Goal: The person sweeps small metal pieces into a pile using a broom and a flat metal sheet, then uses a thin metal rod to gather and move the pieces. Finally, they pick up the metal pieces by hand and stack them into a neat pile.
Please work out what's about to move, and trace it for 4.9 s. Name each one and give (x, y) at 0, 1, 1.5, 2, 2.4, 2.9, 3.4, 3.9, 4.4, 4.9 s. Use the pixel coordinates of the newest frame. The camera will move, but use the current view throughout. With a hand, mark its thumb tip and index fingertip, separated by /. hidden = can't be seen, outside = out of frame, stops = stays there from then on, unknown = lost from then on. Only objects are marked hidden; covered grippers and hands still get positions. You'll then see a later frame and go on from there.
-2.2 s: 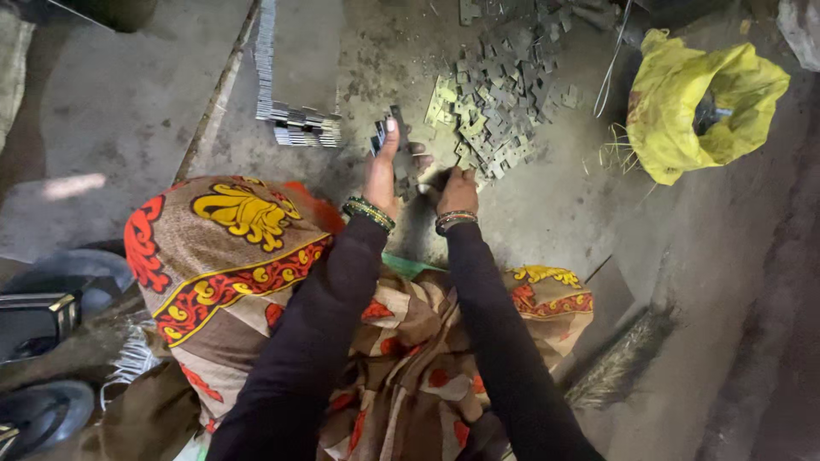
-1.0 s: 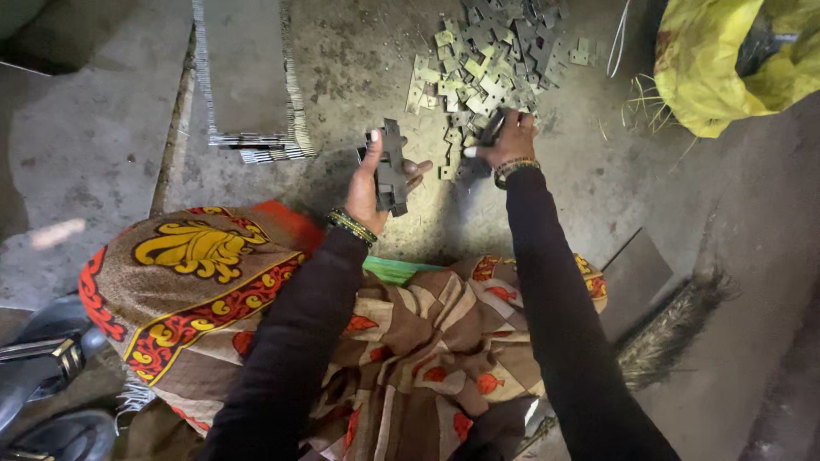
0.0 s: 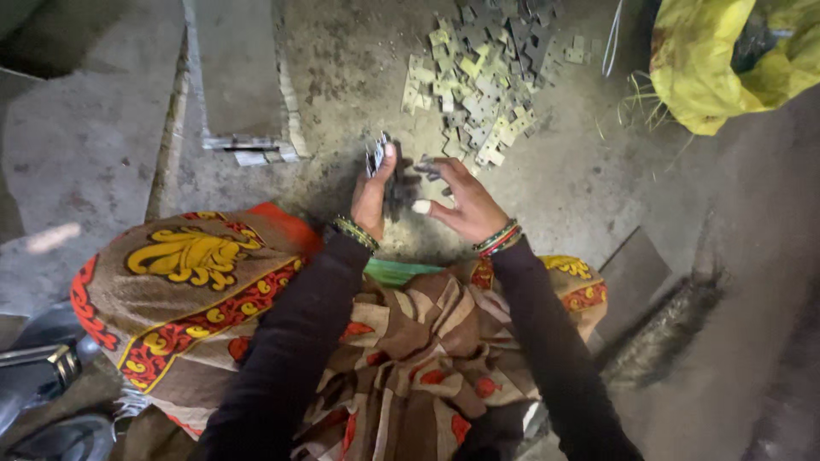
thick stack of metal hinge plates: (387, 172) (391, 178) (399, 177) (401, 185) (400, 186) (400, 185) (404, 180) (405, 178) (392, 170) (388, 173)
left hand: (388, 149)/(400, 151) (397, 155)/(401, 158) (396, 153)/(413, 153) (409, 162)/(416, 165) (412, 165)/(418, 166) (410, 163)/(415, 167) (410, 161)/(427, 164) (412, 162)/(422, 163) (400, 156)/(406, 148) (391, 152)/(399, 149)
right hand: (440, 194)/(441, 163) (483, 196)/(500, 172) (473, 164)/(471, 144) (513, 173)/(519, 160) (502, 183)/(509, 178) (486, 180)/(500, 171) (492, 157)/(485, 131) (477, 146)/(480, 132) (488, 185)/(482, 161) (475, 131)/(482, 121)

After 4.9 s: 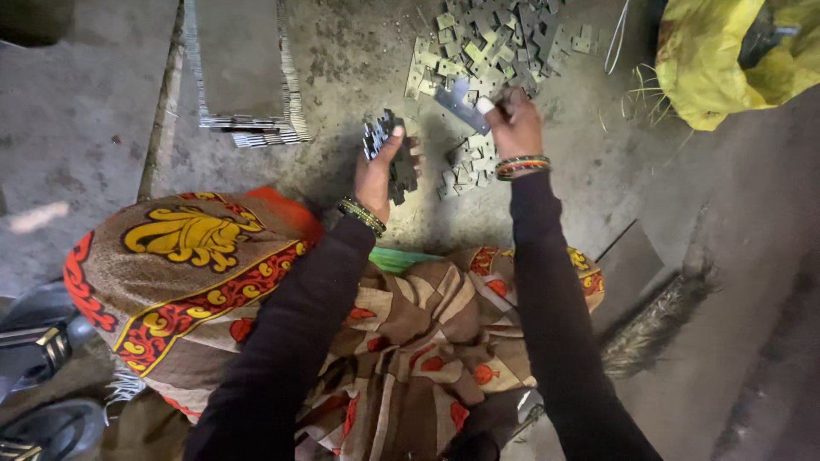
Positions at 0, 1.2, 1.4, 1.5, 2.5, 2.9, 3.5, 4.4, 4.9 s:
thick stack of metal hinge plates: (391, 155) (403, 155) (404, 160) (405, 157) (406, 163) (420, 161) (429, 167) (405, 154) (401, 139)
notched metal hinge plate: hidden hidden hidden hidden hidden hidden hidden (490, 177) (461, 193)
left hand: (395, 133)/(403, 132) (404, 132)/(425, 135) (405, 133)/(420, 136) (402, 135)/(424, 135) (408, 140)/(420, 139) (418, 143)/(430, 142) (414, 133)/(451, 146) (404, 136)/(418, 135) (380, 122)/(416, 120)
right hand: (480, 117)/(487, 108) (498, 163)/(492, 141) (486, 170)/(485, 146) (482, 184)/(479, 152) (496, 182)/(505, 162) (482, 184)/(500, 166) (510, 130)/(526, 117) (504, 180)/(512, 163) (487, 106)/(485, 66)

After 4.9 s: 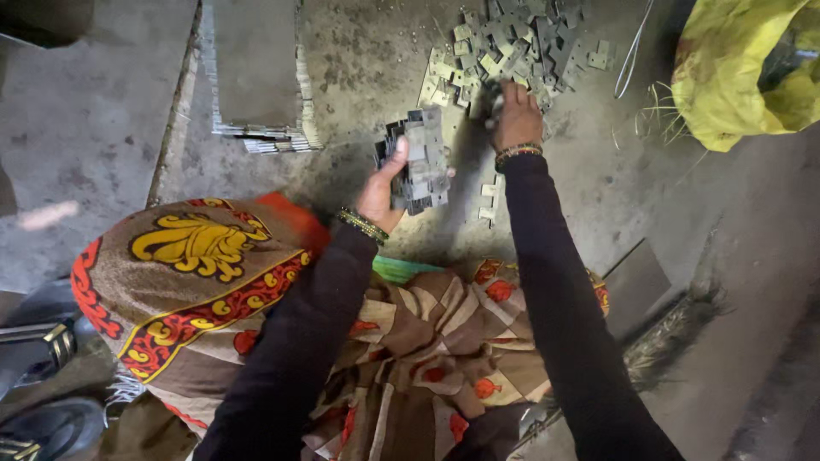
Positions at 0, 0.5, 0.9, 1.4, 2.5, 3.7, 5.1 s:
thick stack of metal hinge plates: (415, 159) (413, 161) (422, 162) (426, 169) (405, 151) (403, 152) (354, 201)
notched metal hinge plate: (491, 200) (491, 200) (491, 200) (491, 200) (491, 200) (482, 230) (518, 221)
left hand: (396, 141)/(430, 139) (399, 139)/(427, 138) (400, 140)/(425, 139) (412, 146)/(446, 144) (395, 141)/(409, 129) (387, 138)/(409, 124) (317, 180)/(344, 157)
right hand: (500, 123)/(500, 83) (489, 165)/(503, 147) (493, 166)/(499, 131) (473, 122)/(502, 111) (471, 174)/(476, 153) (502, 202)/(498, 174) (508, 197)/(521, 204)

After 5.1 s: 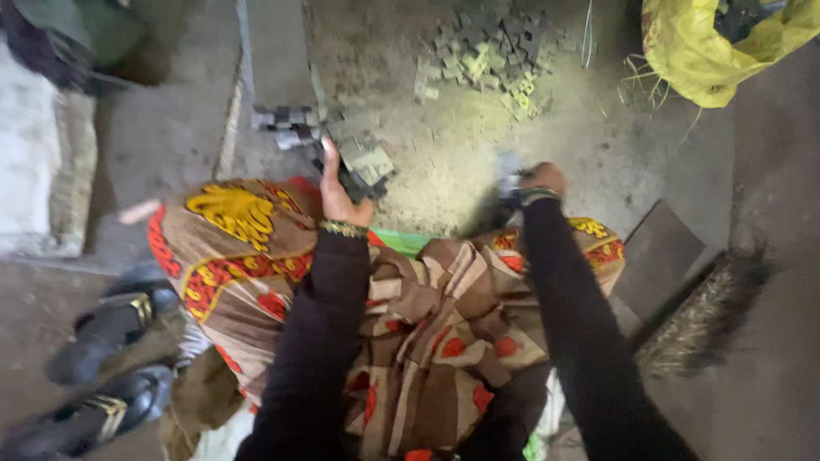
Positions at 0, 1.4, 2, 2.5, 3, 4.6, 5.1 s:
thick stack of metal hinge plates: (359, 166) (396, 156) (415, 164) (419, 157) (417, 144) outside hidden
pile of loose metal hinge plates: (489, 58) (489, 58) (489, 58) (489, 58) (489, 58) (489, 58) (504, 13)
left hand: (325, 147)/(347, 132) (388, 154)/(388, 137) (401, 190)/(395, 142) (409, 189)/(402, 135) (413, 182)/(397, 127) (298, 18)/outside (422, 104)/(420, 82)
right hand: (514, 175)/(528, 180) (407, 183)/(417, 142) (430, 194)/(465, 146) (409, 191)/(444, 145) (426, 178)/(441, 121) outside (469, 22)/outside

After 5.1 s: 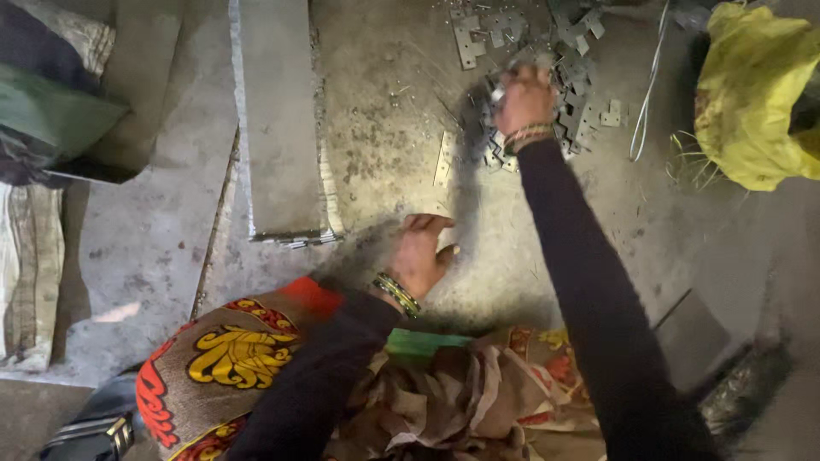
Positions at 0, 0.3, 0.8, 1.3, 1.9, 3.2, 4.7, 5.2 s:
small stack of metal hinge plates: hidden (415, 222) (397, 187) (410, 190) (423, 216) (423, 214) (384, 301) (392, 291)
pile of loose metal hinge plates: (538, 96) (517, 112) (542, 102) (538, 122) (493, 139) (477, 171) stops
left hand: (451, 246)/(449, 220) (431, 221)/(428, 207) (401, 185)/(408, 172) (419, 183)/(435, 184) (427, 203)/(444, 201) (429, 201)/(445, 203) (359, 267)/(398, 273) (382, 257)/(405, 266)
right hand: (500, 115)/(505, 76) (527, 100)/(519, 62) (480, 54)/(507, 34) (620, 39)/(647, 41) (523, 149)/(530, 134) (537, 193)/(543, 164) (476, 259)/(482, 243) (488, 277)/(497, 258)

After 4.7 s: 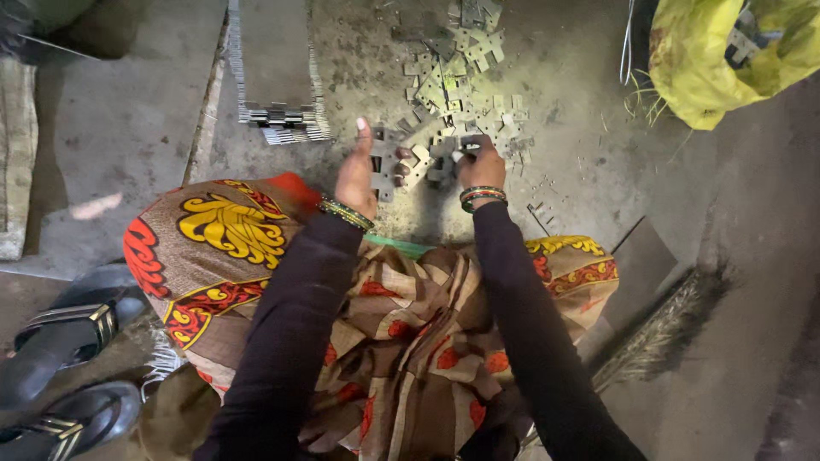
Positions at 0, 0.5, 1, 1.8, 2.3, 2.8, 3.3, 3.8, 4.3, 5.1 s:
small stack of metal hinge plates: (382, 164) (386, 169) (390, 171) (400, 165) (393, 169) (387, 162) (387, 162) (384, 154) (391, 144) (390, 118)
left hand: (361, 122)/(395, 139) (379, 130)/(399, 145) (384, 131)/(404, 149) (380, 119)/(415, 144) (380, 126)/(402, 149) (384, 127)/(401, 145) (386, 127)/(396, 148) (372, 118)/(393, 136) (380, 103)/(402, 123) (381, 86)/(409, 105)
right hand: (463, 158)/(469, 142) (473, 177)/(483, 159) (554, 136)/(566, 117) (486, 169)/(499, 142) (444, 167)/(427, 139) (439, 167)/(434, 146) (475, 157)/(470, 140) (472, 112)/(482, 98) (467, 88)/(477, 81) (451, 20)/outside

